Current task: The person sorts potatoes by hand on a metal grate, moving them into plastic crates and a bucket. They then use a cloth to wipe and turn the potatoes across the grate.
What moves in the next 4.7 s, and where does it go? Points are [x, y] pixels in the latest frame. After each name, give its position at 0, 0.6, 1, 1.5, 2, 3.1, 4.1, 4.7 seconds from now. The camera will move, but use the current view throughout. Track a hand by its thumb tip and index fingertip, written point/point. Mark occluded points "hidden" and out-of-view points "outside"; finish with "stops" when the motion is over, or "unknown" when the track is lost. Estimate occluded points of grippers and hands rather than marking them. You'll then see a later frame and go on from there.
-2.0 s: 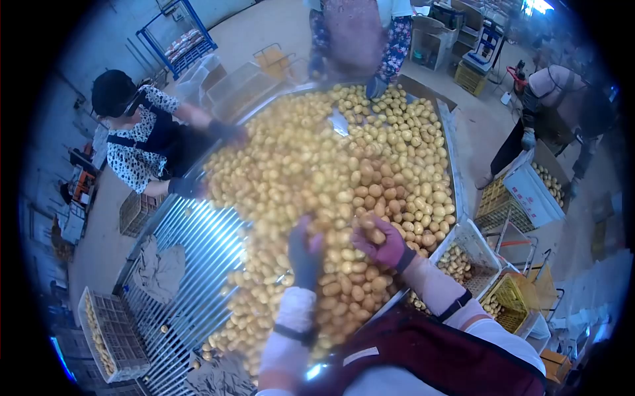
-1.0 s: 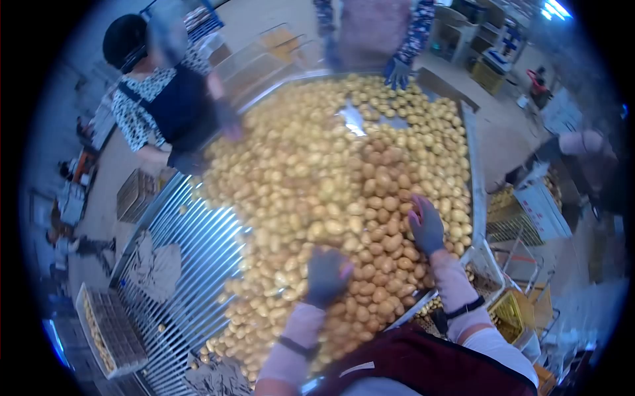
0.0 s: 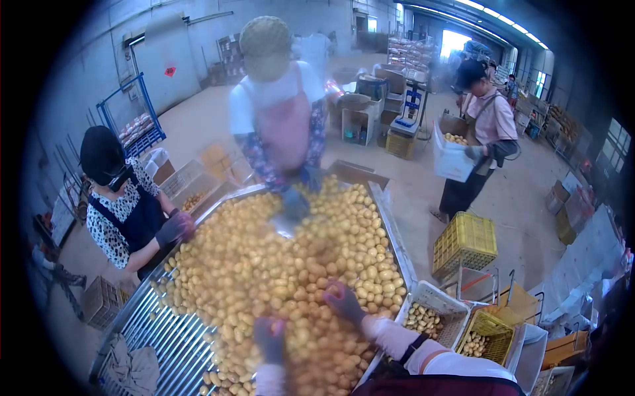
left hand: [281, 324]/[276, 324] [320, 359]/[301, 343] [260, 338]/[256, 329] [259, 334]/[260, 321] [263, 334]/[261, 326] [277, 359]/[266, 350] [304, 348]/[301, 339] outside
right hand: [325, 300]/[321, 291] [456, 328]/[447, 330] [430, 325]/[433, 315] [279, 327]/[273, 325] [316, 332]/[312, 328] [305, 359]/[297, 350] [330, 348]/[318, 351] [429, 323]/[434, 305]

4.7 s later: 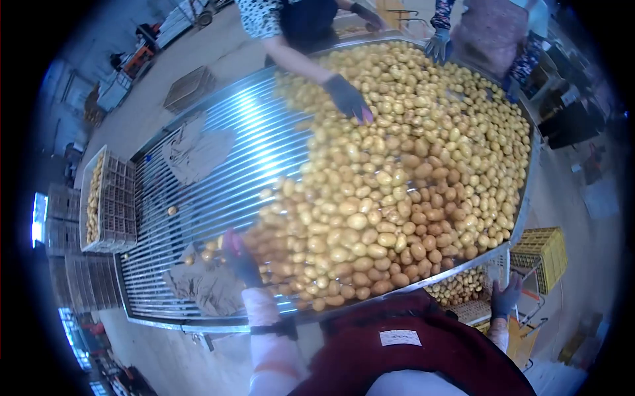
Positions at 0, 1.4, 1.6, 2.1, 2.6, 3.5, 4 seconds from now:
left hand: [236, 237]/[230, 229] [316, 204]/[314, 187] [315, 200]/[312, 186] [448, 303]/[468, 288] [306, 257]/[289, 233] [408, 203]/[397, 175] [230, 267]/[222, 265]
right hand: [498, 283]/[515, 273] [374, 194]/[371, 183] [384, 217]/[387, 201] [474, 278]/[462, 273] [488, 343]/[491, 349] [418, 150]/[412, 130] [368, 155]/[362, 144]

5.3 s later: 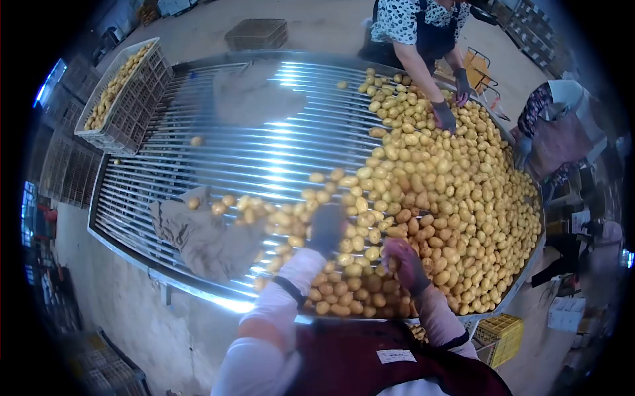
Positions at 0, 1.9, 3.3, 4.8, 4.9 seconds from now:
grey-brown cloth: [206, 238] [203, 234] [327, 213] [246, 207] [246, 207]
left hand: [344, 218]/[341, 209] [247, 251]/[234, 242] [339, 199]/[345, 192] [354, 218]/[355, 202] [354, 217]/[355, 202]
right hand: [393, 246]/[385, 243] [452, 357]/[460, 361] [416, 254]/[422, 234] [368, 180]/[368, 173] [365, 179]/[367, 172]

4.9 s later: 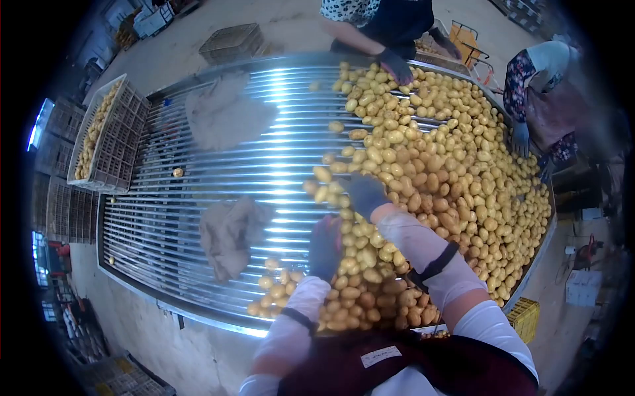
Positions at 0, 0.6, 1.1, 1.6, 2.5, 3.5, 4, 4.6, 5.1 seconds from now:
handful of potatoes: hidden [412, 308] [457, 391] hidden hidden hidden hidden hidden hidden
left hand: [338, 235]/[337, 218] [402, 283]/[402, 257] [400, 305]/[408, 280] [405, 309]/[411, 290] [399, 259]/[399, 242] [403, 317]/[412, 303] [376, 276]/[376, 262] [399, 251]/[401, 238] [411, 237]/[410, 224]
right hand: [346, 192]/[348, 183] [426, 298]/[416, 273] [467, 391]/[467, 383] [456, 293]/[466, 282] [444, 250]/[452, 235] [463, 357]/[474, 359] [445, 238]/[456, 232] [411, 217]/[412, 215] [413, 250]/[417, 244]

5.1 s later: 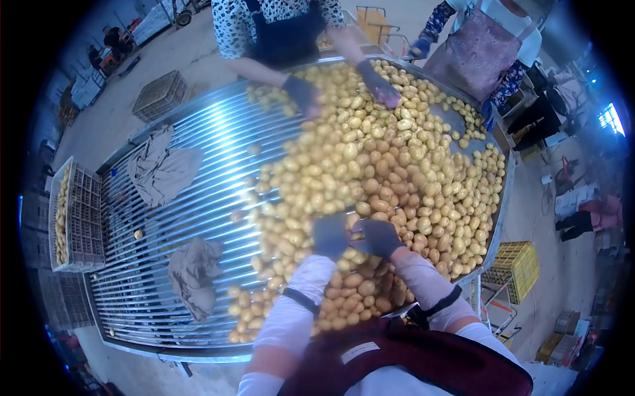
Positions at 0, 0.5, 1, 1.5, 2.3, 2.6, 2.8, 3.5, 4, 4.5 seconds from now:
handful of potatoes: hidden [419, 266] [457, 318] hidden hidden hidden hidden hidden hidden hidden
small potato: hidden hidden hidden hidden hidden [431, 232] [474, 298] hidden hidden hidden
left hand: [348, 228]/[343, 216] [368, 231]/[362, 214] [363, 263]/[359, 244] [257, 297]/[242, 284] [344, 258]/[325, 236] [300, 272]/[286, 254] [228, 323]/[213, 314] [301, 295]/[280, 279] [294, 295]/[271, 278] [318, 300]/[301, 279]
right hand: [352, 241]/[356, 233] [433, 255]/[413, 248] [451, 319]/[456, 310] [451, 309]/[459, 300] [377, 190]/[380, 187] [440, 217]/[429, 222] [475, 294]/[475, 290] [349, 292]/[348, 271] [361, 213]/[354, 196] [329, 262]/[324, 253]

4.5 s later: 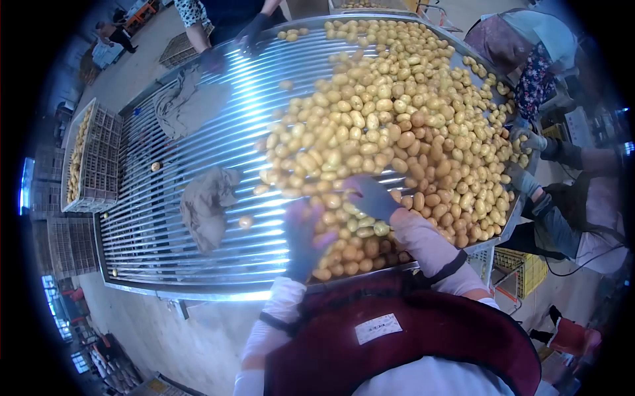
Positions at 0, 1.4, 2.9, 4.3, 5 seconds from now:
left hand: [333, 235]/[319, 209] [290, 240]/[277, 225] [342, 222]/[327, 204] [250, 190]/[237, 189] [219, 219]/[205, 212]
right hand: [350, 196]/[346, 186] [325, 236]/[324, 220] [458, 322]/[453, 320] [459, 146]/[477, 128] [254, 131]/[237, 99]

